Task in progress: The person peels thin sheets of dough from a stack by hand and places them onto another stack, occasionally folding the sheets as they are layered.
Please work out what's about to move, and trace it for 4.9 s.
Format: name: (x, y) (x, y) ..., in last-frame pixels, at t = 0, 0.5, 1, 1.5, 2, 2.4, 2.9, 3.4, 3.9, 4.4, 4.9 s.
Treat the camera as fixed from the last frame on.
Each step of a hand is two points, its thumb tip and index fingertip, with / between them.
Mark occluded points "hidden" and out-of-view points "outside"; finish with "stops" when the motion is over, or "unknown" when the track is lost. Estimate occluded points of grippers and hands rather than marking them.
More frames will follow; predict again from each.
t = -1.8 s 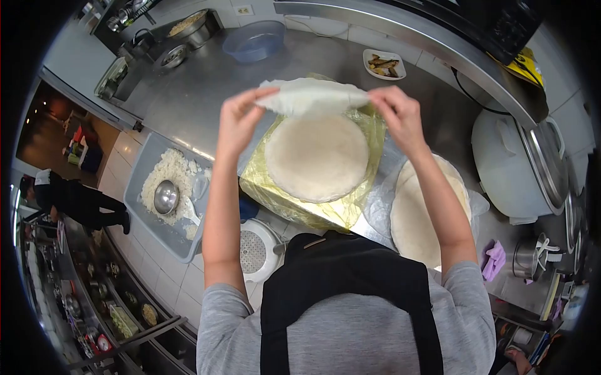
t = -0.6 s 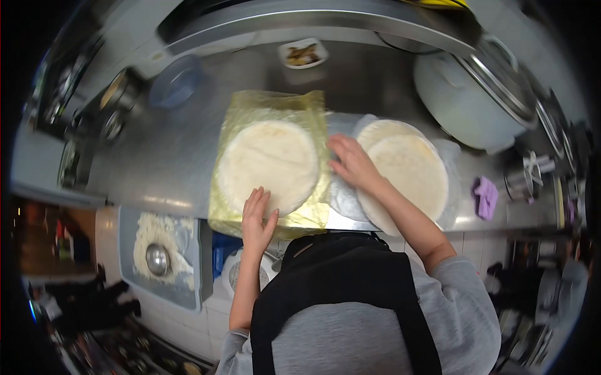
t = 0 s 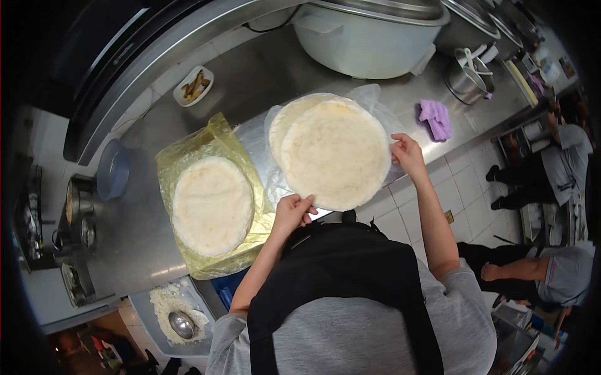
thin stack of round dough sheets: (335, 155) (321, 144) (309, 120) (310, 134) (310, 142) (311, 144) (311, 143) (310, 145) (310, 146) stops
left hand: (311, 195)/(309, 208) (267, 169)/(280, 166) (278, 130)/(287, 116) (295, 170)/(300, 166) (309, 186)/(310, 184) (309, 188)/(309, 186) (312, 186)/(311, 179) (319, 186)/(306, 173) (307, 185)/(287, 168) (299, 180)/(281, 162) (292, 173)/(285, 164)
right hand: (389, 147)/(390, 137) (370, 167)/(376, 151) (378, 139)/(368, 129) (353, 165)/(351, 161) (325, 188)/(321, 174) (331, 182)/(328, 173) (334, 172)/(335, 170) (317, 177)/(318, 173) (306, 168)/(306, 165) (300, 164)/(300, 160) (296, 155)/(301, 151)

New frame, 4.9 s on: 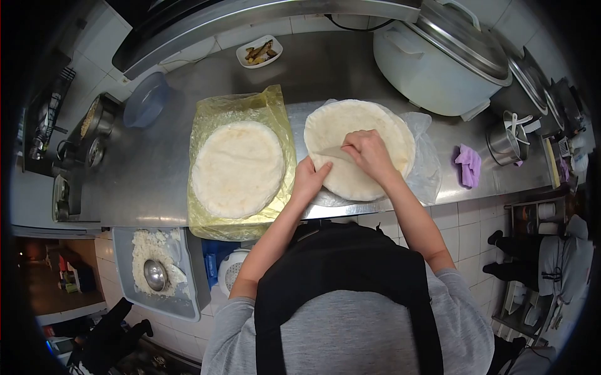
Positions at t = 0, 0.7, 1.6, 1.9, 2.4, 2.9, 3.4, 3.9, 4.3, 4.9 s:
thin stack of round dough sheets: (357, 152) (360, 160) (363, 168) (363, 169) (363, 170) (362, 174) (365, 169) stops
thin round dough sheet: hidden hidden hidden hidden (351, 156) (374, 151) (380, 152) (374, 154) (381, 156) (397, 158)
left hand: (332, 166)/(326, 155) (333, 168)/(328, 148) (334, 170)/(333, 153) (335, 165)/(328, 154) (332, 164)/(330, 145) (329, 152)/(325, 139) (339, 141)/(336, 126) (353, 120)/(351, 117) (348, 119)/(345, 120) (345, 117)/(339, 118)
right hand: (345, 149)/(350, 148) (346, 151)/(353, 149) (347, 155)/(348, 136) (336, 152)/(335, 137) (351, 138)/(353, 135) (389, 124)/(391, 126) (388, 135)/(393, 123) (361, 127)/(366, 122) (372, 122)/(379, 121) (408, 134)/(411, 140)

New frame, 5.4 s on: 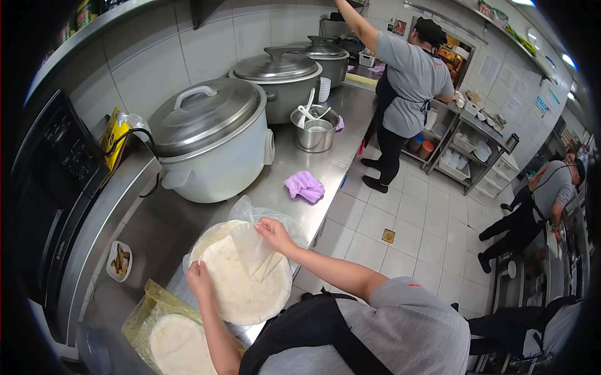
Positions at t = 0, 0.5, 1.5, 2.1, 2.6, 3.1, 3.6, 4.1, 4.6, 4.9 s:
thin stack of round dough sheets: (244, 280) (247, 278) (235, 285) (235, 285) (235, 285) (235, 285) (235, 285) (235, 285) (239, 281) (225, 271)
thin round dough sheet: (255, 251) (278, 240) (246, 303) (139, 359) (185, 363) (184, 361) (184, 363) (184, 354) stops
left hand: (202, 261)/(202, 266) (201, 262)/(201, 267) (249, 292)/(231, 271) (120, 366)/(116, 365) outside outside (186, 366)/(169, 366) (186, 358)/(169, 361) (243, 320)/(249, 316) (237, 309)/(239, 307)
right hand: (254, 227)/(257, 231) (299, 211)/(297, 217) (242, 266)/(246, 264) (126, 323)/(122, 317) (199, 329)/(193, 335) (201, 333)/(199, 334) (184, 353)/(167, 346) (189, 289)/(179, 277) (232, 243)/(230, 235) (219, 226)/(217, 219)

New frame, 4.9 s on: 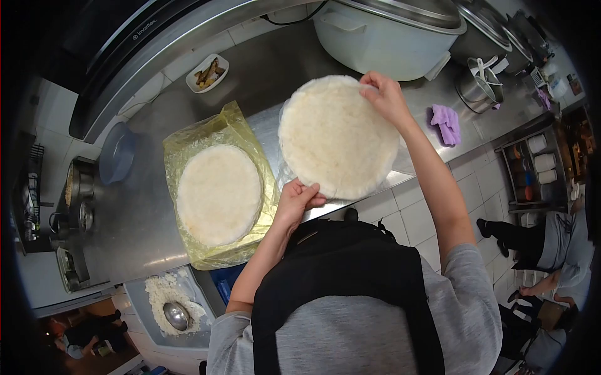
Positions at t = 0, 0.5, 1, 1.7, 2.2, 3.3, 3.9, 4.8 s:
thin stack of round dough sheets: (338, 138) (334, 137) (335, 140) (339, 141) (339, 141) (345, 142) (343, 141) (352, 143)
left hand: (317, 183)/(319, 181) (323, 171)/(325, 172) (316, 174)/(310, 181) (310, 158)/(305, 150) (303, 146)/(301, 140) (317, 140)/(325, 131) (330, 185)/(327, 169) (346, 184)/(347, 182)
right hand: (362, 92)/(363, 84) (334, 176)/(334, 166) (348, 144)/(348, 143) (325, 141)/(329, 139) (314, 148)/(316, 142) (376, 131)/(372, 129) (391, 147)/(393, 129) (355, 181)/(353, 172)

